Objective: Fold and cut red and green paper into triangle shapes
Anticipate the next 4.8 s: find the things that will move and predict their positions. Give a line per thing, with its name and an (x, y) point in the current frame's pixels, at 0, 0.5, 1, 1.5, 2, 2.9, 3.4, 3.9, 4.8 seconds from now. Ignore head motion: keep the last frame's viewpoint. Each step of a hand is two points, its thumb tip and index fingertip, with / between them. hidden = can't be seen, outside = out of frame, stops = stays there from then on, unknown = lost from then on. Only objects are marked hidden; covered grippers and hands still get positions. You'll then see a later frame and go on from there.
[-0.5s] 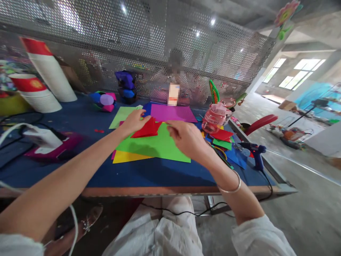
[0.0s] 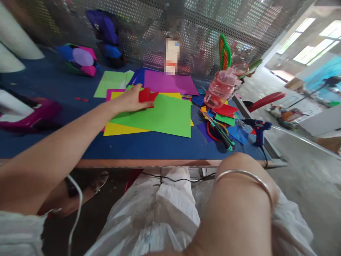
bunch of red paper triangles: (146, 97) (144, 96) (139, 91) (113, 54) (124, 77) (121, 91) stops
bright green paper sheet: (156, 115) (156, 115) (150, 113) (157, 105) (181, 42) (138, 165) (143, 156) (153, 143) (146, 137)
left hand: (152, 103)/(146, 90) (146, 102)/(142, 88) (143, 99)/(140, 91) (120, 70)/(112, 58) (132, 90)/(127, 81) unknown

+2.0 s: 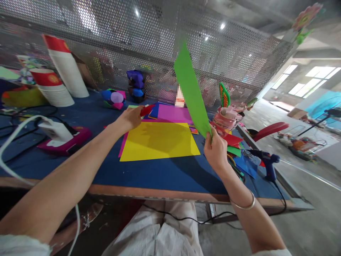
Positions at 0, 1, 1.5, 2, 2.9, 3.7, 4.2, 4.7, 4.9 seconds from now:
bunch of red paper triangles: (145, 111) (141, 121) stops
bright green paper sheet: (192, 91) (149, 194) (153, 184) (163, 169) (158, 161) stops
right hand: (208, 135)/(203, 123) (211, 201)/(186, 183) (214, 197)/(199, 190) (204, 164)/(206, 169) (177, 176)/(175, 161) (176, 172)/(176, 157) (175, 171)/(176, 155) (174, 172)/(178, 157) (173, 173)/(178, 157)

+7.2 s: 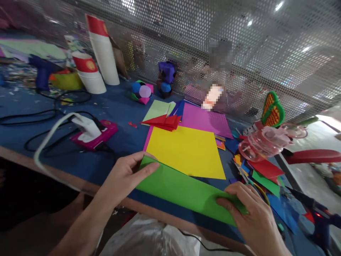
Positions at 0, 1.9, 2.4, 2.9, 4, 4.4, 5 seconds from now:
bright green paper sheet: (185, 191) (187, 178) (186, 182) (186, 188) (185, 192) stops
right hand: (220, 196)/(227, 199) (234, 187)/(237, 177) (232, 186)/(235, 180) (230, 187)/(231, 183) (226, 188)/(228, 184) (220, 182)/(222, 183) (219, 181)/(221, 184)

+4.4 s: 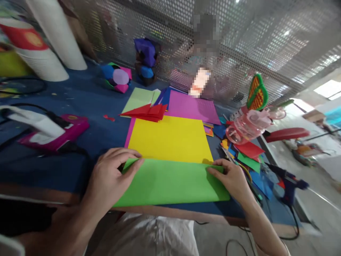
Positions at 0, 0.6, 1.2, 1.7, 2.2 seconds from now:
left hand: (140, 158)/(138, 163) (143, 159)/(137, 165) (133, 182)/(152, 171) (166, 214)/(171, 181) (163, 188)/(170, 184)

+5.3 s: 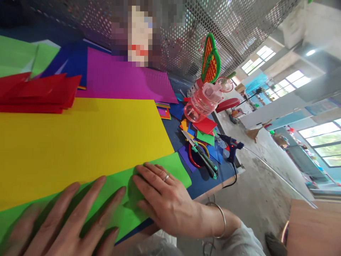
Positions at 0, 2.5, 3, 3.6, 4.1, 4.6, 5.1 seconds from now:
bright green paper sheet: (112, 206) (112, 206) (112, 205) (104, 217) (119, 210) (110, 213) (111, 214)
right hand: (135, 206)/(131, 180) (179, 161)/(179, 151) (180, 161)/(178, 152) (180, 161)/(179, 153) (163, 189)/(135, 188) (141, 211)/(121, 189) (141, 213)/(123, 185)

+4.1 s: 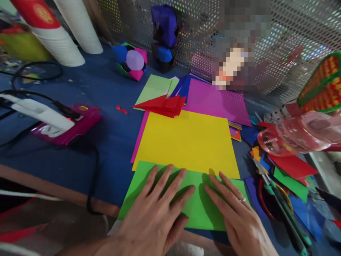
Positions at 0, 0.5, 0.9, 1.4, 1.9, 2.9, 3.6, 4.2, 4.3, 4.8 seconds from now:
left hand: (189, 213)/(197, 187) (188, 211)/(198, 186) (186, 212)/(196, 185) (185, 212)/(198, 178) (182, 210)/(198, 178) unknown
right hand: (226, 206)/(204, 188) (204, 211)/(194, 182) (202, 213)/(194, 179) (200, 214)/(195, 179) (195, 219)/(196, 179) (236, 222)/(237, 188) (260, 232)/(259, 195) (194, 250)/(203, 192) (190, 252)/(200, 190) (194, 233)/(201, 190)

